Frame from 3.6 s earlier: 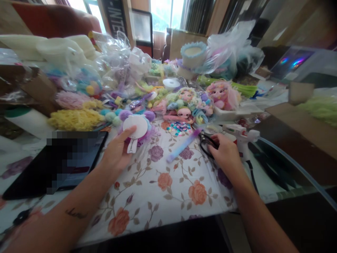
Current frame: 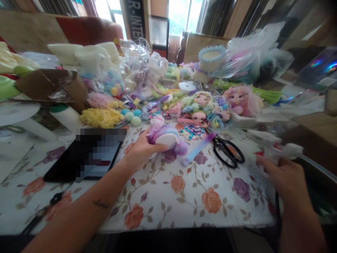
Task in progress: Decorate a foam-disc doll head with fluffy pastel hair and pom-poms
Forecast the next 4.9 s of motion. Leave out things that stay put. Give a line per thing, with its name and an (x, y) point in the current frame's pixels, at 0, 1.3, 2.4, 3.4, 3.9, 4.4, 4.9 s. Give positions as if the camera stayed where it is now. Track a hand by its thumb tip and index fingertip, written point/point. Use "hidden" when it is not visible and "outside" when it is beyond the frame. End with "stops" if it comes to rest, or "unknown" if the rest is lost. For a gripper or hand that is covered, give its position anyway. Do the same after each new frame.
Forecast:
white hot glue gun: (274, 149) (214, 160) (215, 160) (205, 169) stops
left hand: (172, 145)/(168, 131) (154, 125)/(162, 126) (167, 140)/(163, 128) (170, 147)/(161, 130) (171, 147)/(161, 130) (170, 146)/(159, 129) (171, 144)/(160, 130)
right hand: (254, 153)/(264, 166) (196, 172)/(191, 165) (197, 170)/(190, 163) (191, 177)/(188, 183) (191, 178)/(193, 193) (191, 177)/(190, 190) (191, 177)/(193, 193)

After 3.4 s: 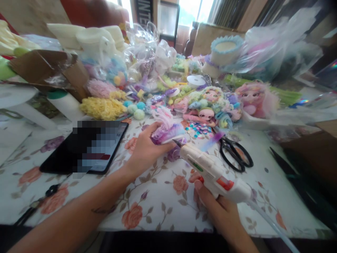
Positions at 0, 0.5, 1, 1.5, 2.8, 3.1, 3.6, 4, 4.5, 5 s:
right hand: (196, 180)/(192, 185) (196, 180)/(196, 196) (196, 180)/(194, 192) (197, 179)/(196, 196) (199, 178)/(198, 198) (200, 175)/(199, 194) (200, 175)/(198, 192) (197, 180)/(200, 199) stops

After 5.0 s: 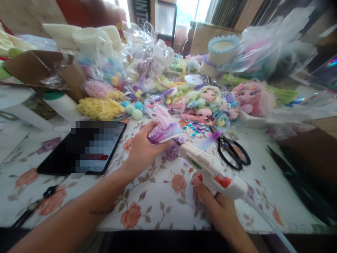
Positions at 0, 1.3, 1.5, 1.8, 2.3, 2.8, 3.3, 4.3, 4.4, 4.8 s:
foam-disc doll head with purple hair: (165, 131) (164, 130) (164, 130) (164, 130) (164, 130) (165, 130) (164, 130) (164, 130) (163, 130) (159, 124)
white hot glue gun: (212, 171) (217, 168) (217, 169) (217, 169) (211, 172) (215, 171) (208, 172) (214, 170) (215, 169) (223, 164)
left hand: (173, 141)/(160, 123) (176, 140)/(159, 123) (176, 140)/(161, 123) (176, 140)/(163, 123) (174, 140)/(162, 123) (174, 141)/(162, 124) (173, 140)/(161, 124) (174, 140)/(163, 123) (174, 140)/(163, 122) (172, 131)/(161, 119)
right hand: (195, 179)/(197, 196) (198, 175)/(197, 193) (197, 175)/(198, 194) (198, 175)/(198, 194) (194, 179)/(195, 195) (195, 178)/(195, 195) (191, 181)/(193, 195) (196, 175)/(197, 195) (196, 175)/(195, 192) (201, 173)/(195, 168)

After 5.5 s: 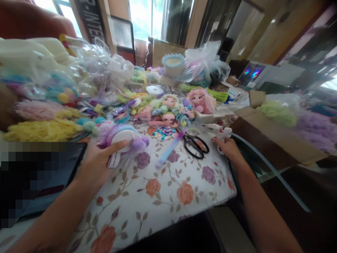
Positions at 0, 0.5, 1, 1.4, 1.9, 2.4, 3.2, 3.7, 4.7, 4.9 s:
foam-disc doll head with purple hair: (122, 138) (123, 139) (125, 140) (123, 141) (125, 141) (126, 141) (137, 144) stops
blue-purple pastel ribbon strip: (170, 149) (170, 149) (168, 153) (161, 152) (205, 117) (159, 158) (155, 157) stops
left hand: (135, 141)/(129, 134) (132, 141)/(126, 131) (136, 145)/(128, 133) (129, 139)/(128, 136) (129, 140)/(127, 133) (131, 141)/(128, 134) (143, 151)/(130, 134) (142, 148)/(142, 142) (142, 148)/(143, 142) (146, 154)/(144, 141)
right hand: (213, 138)/(214, 141) (182, 164)/(181, 165) (160, 163)/(161, 165) (155, 154)/(160, 155) (222, 70)/(222, 78) (143, 165)/(138, 166) (147, 158)/(143, 163) (151, 153)/(144, 154) (149, 153)/(146, 157) (148, 153)/(146, 157)

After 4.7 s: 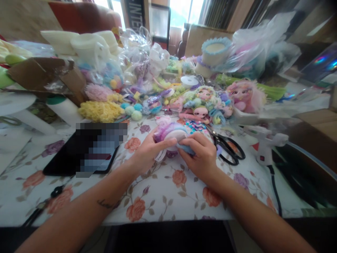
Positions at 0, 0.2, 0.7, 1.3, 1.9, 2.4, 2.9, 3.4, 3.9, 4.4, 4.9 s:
left hand: (179, 138)/(178, 132) (180, 144)/(177, 131) (179, 143)/(171, 129) (173, 147)/(165, 125) (178, 141)/(175, 130) (176, 140)/(165, 121) (173, 144)/(169, 124) (170, 147)/(169, 129) (168, 147)/(170, 128) (165, 148)/(172, 127) (172, 139)/(174, 125)

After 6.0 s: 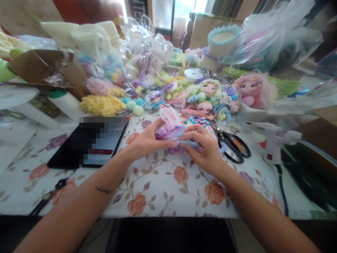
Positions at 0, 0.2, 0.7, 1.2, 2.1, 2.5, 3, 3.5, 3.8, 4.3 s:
left hand: (180, 143)/(174, 125) (180, 141)/(175, 125) (175, 138)/(169, 125) (176, 139)/(168, 132) (177, 138)/(169, 132) (176, 138)/(170, 130) (176, 139)/(170, 131) (176, 140)/(172, 129) (176, 139)/(173, 129) (176, 140)/(174, 126)
right hand: (181, 143)/(180, 142) (182, 143)/(180, 142) (186, 140)/(187, 141) (181, 141)/(184, 143) (184, 140)/(186, 143) (184, 140)/(185, 142) (184, 140)/(186, 144) stops

